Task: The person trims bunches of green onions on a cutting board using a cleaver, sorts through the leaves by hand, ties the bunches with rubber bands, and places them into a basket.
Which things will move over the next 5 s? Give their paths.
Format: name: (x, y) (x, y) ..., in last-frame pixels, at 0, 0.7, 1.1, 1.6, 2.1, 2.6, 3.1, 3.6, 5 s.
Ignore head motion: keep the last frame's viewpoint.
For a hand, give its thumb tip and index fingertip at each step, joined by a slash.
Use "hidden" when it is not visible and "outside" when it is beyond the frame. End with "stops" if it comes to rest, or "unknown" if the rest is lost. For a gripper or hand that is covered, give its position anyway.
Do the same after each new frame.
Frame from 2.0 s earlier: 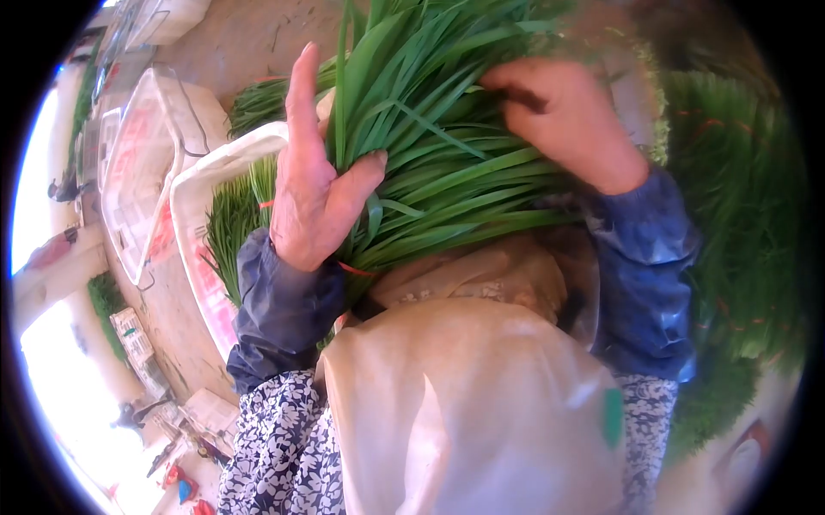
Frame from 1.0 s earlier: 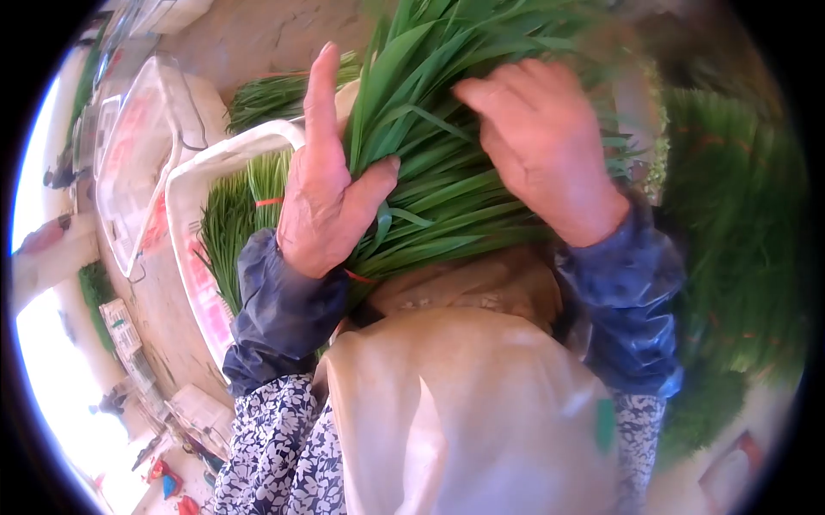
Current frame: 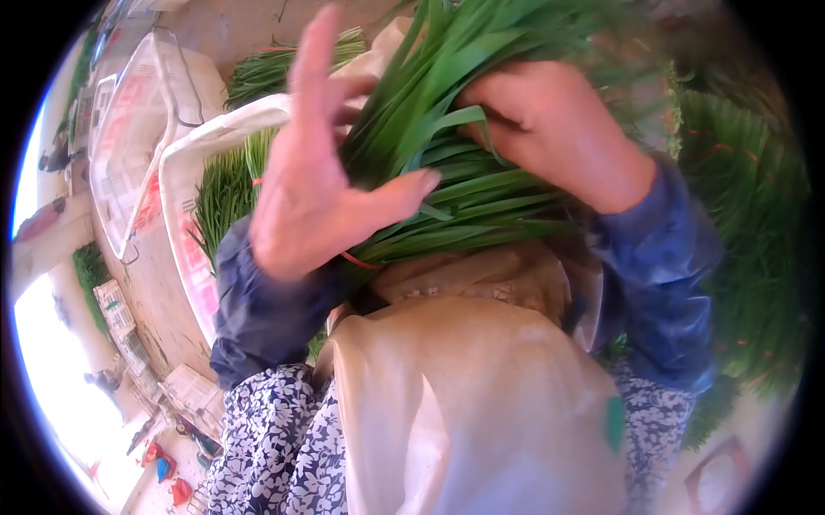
bunch of green onions tied with a red band: (432, 161) (438, 152) (443, 177) (440, 147) (459, 151) (477, 171) (469, 181) (473, 190) (452, 167)
left hand: (419, 171)/(327, 23) (305, 268)/(295, 163) (334, 278)/(292, 148) (321, 240)/(313, 142) (332, 243)/(325, 154) (337, 255)/(339, 166) (340, 253)/(341, 171) (336, 254)/(338, 167) (371, 178)/(385, 96)
right hand: (474, 120)/(469, 101) (487, 137)/(464, 109) (464, 212)/(447, 181) (436, 192)/(419, 156) (409, 194)/(389, 161) (402, 212)/(380, 181) (388, 242)/(354, 191) (396, 225)/(371, 172) (460, 261)/(457, 203)

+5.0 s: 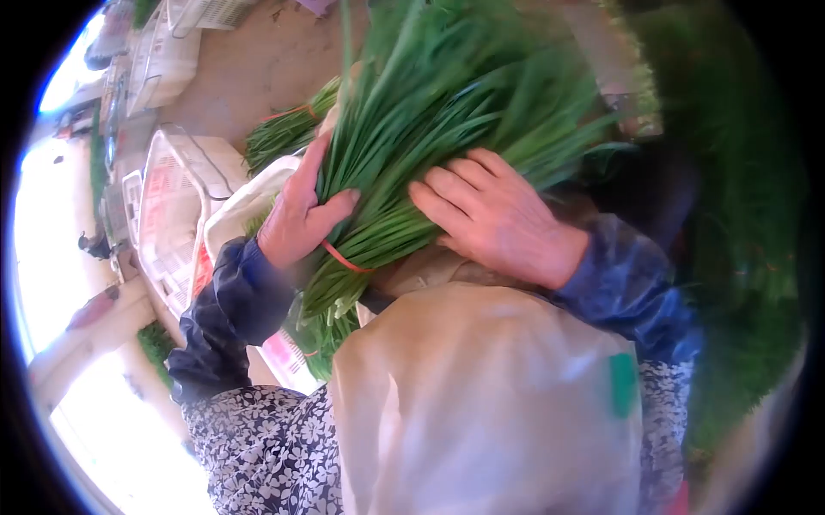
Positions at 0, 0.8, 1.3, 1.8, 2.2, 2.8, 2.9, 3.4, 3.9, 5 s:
bunch of green onions tied with a red band: (412, 167) (398, 173) (409, 193) (409, 187) (403, 193) (397, 193) (396, 190) (391, 183) (385, 194) (429, 157)
left hand: (354, 198)/(345, 131) (371, 179)/(329, 99) (369, 184)/(329, 105) (380, 198)/(333, 112) (378, 200)/(329, 116) (370, 195)/(322, 115) (369, 193)/(323, 113) (355, 225)/(303, 137) (367, 284)/(327, 196) (378, 284)/(331, 194)
right hand: (449, 246)/(419, 195) (445, 242)/(413, 208) (455, 243)/(437, 224) (439, 217)/(430, 204) (441, 224)/(426, 211) (424, 223)/(405, 218) (422, 224)/(400, 220) (399, 231)/(398, 223) (387, 231)/(376, 223) (372, 242)/(368, 237)

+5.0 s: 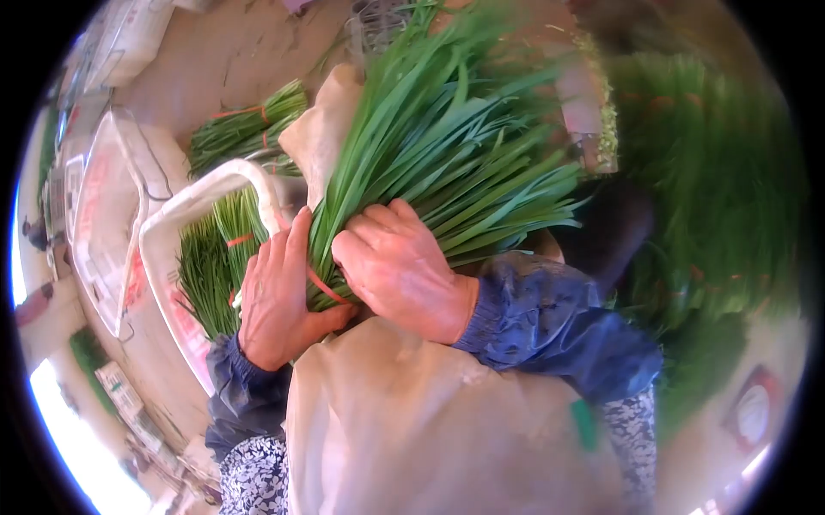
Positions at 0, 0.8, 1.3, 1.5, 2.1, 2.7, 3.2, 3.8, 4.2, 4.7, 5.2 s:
bunch of green onions tied with a red band: (412, 180) (382, 209) (381, 205) (383, 199) (376, 216) (381, 226) (401, 216) (391, 189) (392, 198) (388, 209) (391, 203)
left hand: (345, 306)/(302, 208) (346, 308)/(302, 215) (350, 307)/(304, 215) (349, 303)/(303, 214) (348, 302)/(300, 215) (334, 310)/(294, 219) (351, 265)/(334, 174) (336, 210)/(310, 134) (336, 215)/(303, 140) (334, 222)/(292, 146) (337, 220)/(294, 143)
right hand: (349, 263)/(348, 258) (362, 274)/(363, 245) (350, 275)/(349, 267) (348, 285)/(353, 281) (344, 302)/(348, 299) (624, 203)/(621, 188) (521, 239)/(514, 202) (417, 292)/(403, 245) (430, 286)/(421, 243) (476, 192)/(482, 164) (486, 170)/(501, 142)

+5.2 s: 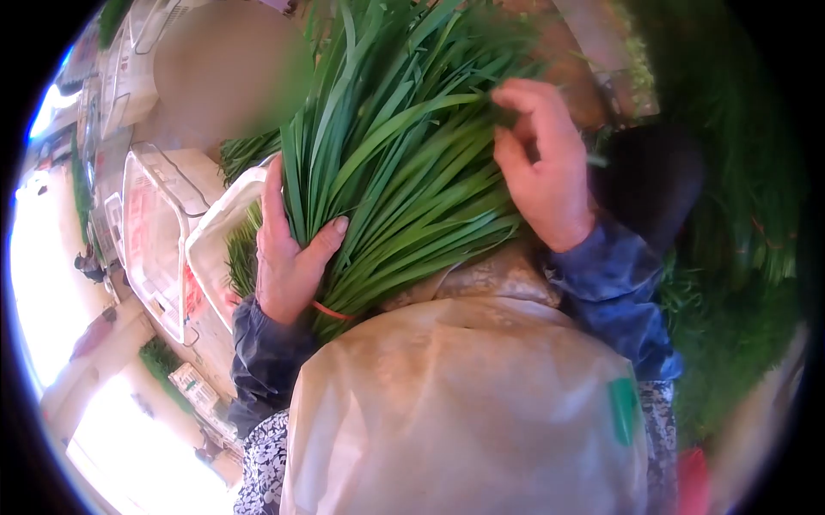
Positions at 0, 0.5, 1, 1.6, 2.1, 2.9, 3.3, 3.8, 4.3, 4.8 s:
bunch of green onions tied with a red band: (387, 193) (354, 209) (389, 200) (408, 203) (412, 209) (349, 230) (329, 218) (351, 147) (377, 168) (394, 189)
single green onion leaf: hidden hidden hidden hidden (445, 152) (293, 259) (210, 302) (659, 137) hidden hidden
left hand: (337, 219)/(280, 152) (343, 222)/(280, 148) (336, 217)/(278, 149) (336, 214)/(279, 159) (355, 209)/(379, 189) (331, 276)/(322, 254) (297, 299)/(290, 294) (418, 298)/(433, 184) (361, 210)/(307, 135) (368, 221)/(345, 148)
right hand: (490, 135)/(500, 99) (382, 178)/(361, 143) (471, 180)/(460, 153) (465, 150)/(477, 98) (454, 155)/(459, 160) (317, 272)/(284, 254) (377, 237)/(364, 214) (409, 269)/(397, 240) (382, 101)/(363, 79) (367, 105)/(348, 91)

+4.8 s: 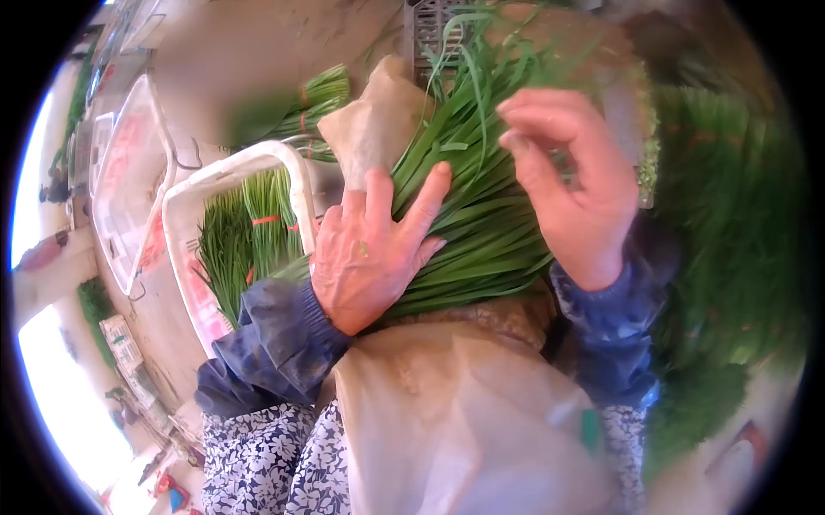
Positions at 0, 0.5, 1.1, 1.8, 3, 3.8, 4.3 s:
bunch of green onions tied with a red band: (464, 225) (467, 212) (410, 208) (418, 214) (422, 230) (442, 142) (448, 175)
left hand: (418, 246)/(434, 165) (427, 237)/(447, 154) (355, 173)/(335, 89) (370, 180)/(350, 90) (353, 207)/(313, 94) (407, 132)/outside (396, 242)/(329, 49)
right hand: (508, 143)/(505, 121) (481, 160)/(491, 139) (448, 312)/(452, 253) (497, 174)/(503, 146) (467, 322)/(482, 234) (532, 214)/(535, 143) (458, 240)/(472, 172)

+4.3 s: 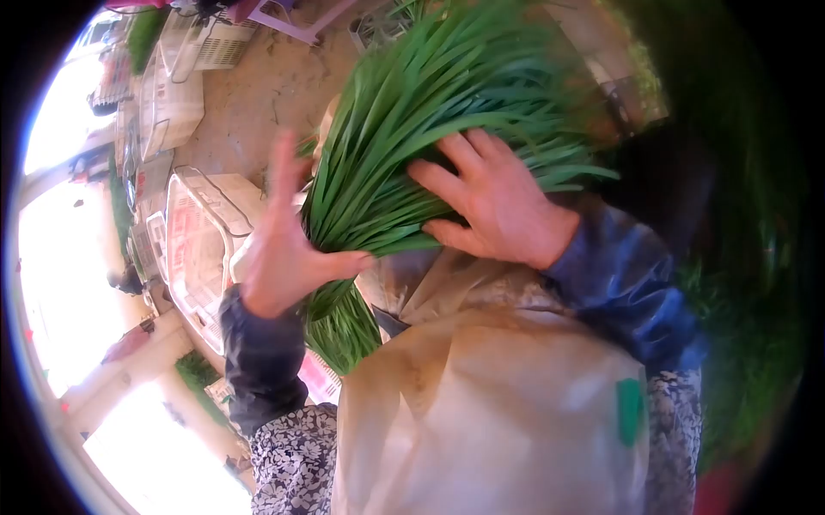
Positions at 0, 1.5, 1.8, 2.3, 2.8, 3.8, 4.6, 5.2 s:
bunch of green onions tied with a red band: (393, 174) (409, 173) (405, 175) (408, 153) (406, 141) (417, 184) (166, 166) (324, 199)
left hand: (364, 246)/(259, 128) (371, 155)/(319, 54) (370, 161)/(321, 57) (356, 150)/(295, 64) (364, 148)/(287, 69) (302, 312)/(318, 295) (140, 183)/(120, 144) (306, 274)/(253, 137)
right hand: (442, 225)/(419, 160) (437, 132)/(434, 112) (431, 133)/(429, 122) (597, 52)/(592, 37) (484, 106)/(482, 76) (393, 272)/(340, 196) (345, 226)/(226, 70) (353, 241)/(344, 172)

